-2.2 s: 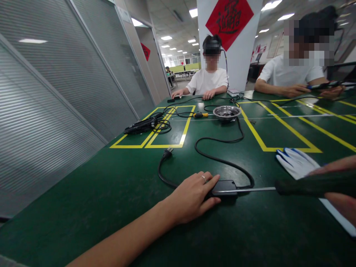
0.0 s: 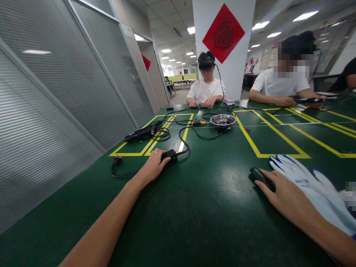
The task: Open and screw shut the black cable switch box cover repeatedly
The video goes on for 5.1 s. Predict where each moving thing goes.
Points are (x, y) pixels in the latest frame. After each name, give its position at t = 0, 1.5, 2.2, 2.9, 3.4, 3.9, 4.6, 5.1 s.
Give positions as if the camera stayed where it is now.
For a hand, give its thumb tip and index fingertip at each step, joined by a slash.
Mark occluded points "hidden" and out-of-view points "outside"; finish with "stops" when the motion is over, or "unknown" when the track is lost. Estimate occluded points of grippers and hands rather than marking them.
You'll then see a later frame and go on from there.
long screwdriver with dark green handle: (274, 188) (297, 197) stops
black switch box top cover: (169, 154) (223, 185) (256, 173) (240, 163) (247, 154) (243, 158) (250, 162) (250, 162)
black switch box bottom shell: (170, 159) (170, 163) (168, 162) (167, 160) (167, 160) (167, 160) (183, 168) (217, 199)
black power cable with switch circuit board: (169, 156) (170, 160) (167, 159) (157, 147) (159, 149) (158, 149) (160, 151) (184, 160)
left hand: (170, 157)/(169, 153) (226, 199)/(220, 181) (170, 162)/(167, 158) (162, 149)/(157, 146) (163, 150)/(159, 148) (163, 149)/(159, 148) (166, 150)/(161, 149) (188, 163)/(183, 158)
right hand: (258, 182)/(258, 170) (246, 190)/(237, 177) (257, 166)/(249, 166) (237, 168)/(236, 159) (244, 156)/(245, 152) (238, 160)/(243, 150) (185, 175)/(185, 166) (234, 200)/(229, 184)

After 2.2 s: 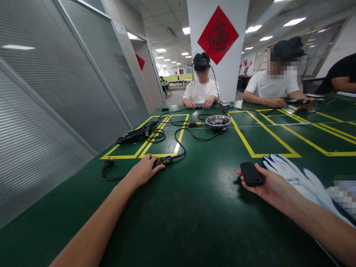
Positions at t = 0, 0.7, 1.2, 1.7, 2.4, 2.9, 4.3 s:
black switch box top cover: (251, 174) (235, 164) (242, 155) (238, 159) (245, 163) stops
black switch box bottom shell: (164, 164) (162, 162) (162, 162) (162, 162) (178, 170) (212, 201) (214, 208)
black power cable with switch circuit board: (162, 161) (151, 150) (153, 151) (152, 152) (154, 153) (179, 162) (216, 197)
left hand: (166, 164)/(162, 160) (157, 151)/(152, 148) (158, 152)/(153, 150) (158, 151)/(153, 150) (161, 153)/(156, 152) (183, 166)/(179, 160) (210, 211)/(218, 197)
right hand: (252, 166)/(244, 167) (232, 169)/(231, 160) (239, 156)/(240, 153) (233, 160)/(238, 150) (181, 177)/(181, 168) (230, 201)/(225, 186) (239, 202)/(223, 195)

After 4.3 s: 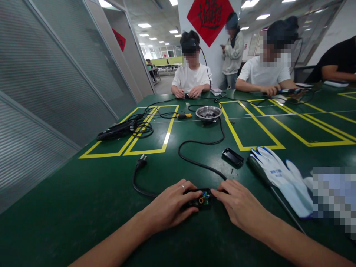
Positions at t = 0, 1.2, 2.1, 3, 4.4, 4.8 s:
long screwdriver with dark green handle: (271, 187) (271, 187) (271, 187) (271, 187) (272, 185) (294, 156)
black switch box top cover: (233, 158) (234, 158) (238, 154) (202, 200) stops
left hand: (195, 209)/(204, 194) (197, 216)/(207, 191) (201, 223)/(206, 191) (201, 213)/(207, 188) stops
right hand: (224, 198)/(210, 192) (238, 164)/(235, 155) (245, 155)/(245, 148) (237, 178)/(232, 167) (256, 172)/(264, 173) (320, 142)/(315, 135)

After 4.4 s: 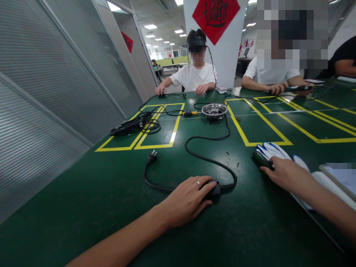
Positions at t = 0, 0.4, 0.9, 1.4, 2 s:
long screwdriver with dark green handle: (278, 178) (301, 148) (289, 160) (293, 172) (280, 174)
small black screw: (238, 165) (238, 165) (236, 164) (222, 178) (219, 182)
right hand: (263, 166)/(270, 168) (327, 132)/(323, 126) (293, 149)/(297, 148) (301, 158)/(306, 157) (286, 159)/(290, 160)

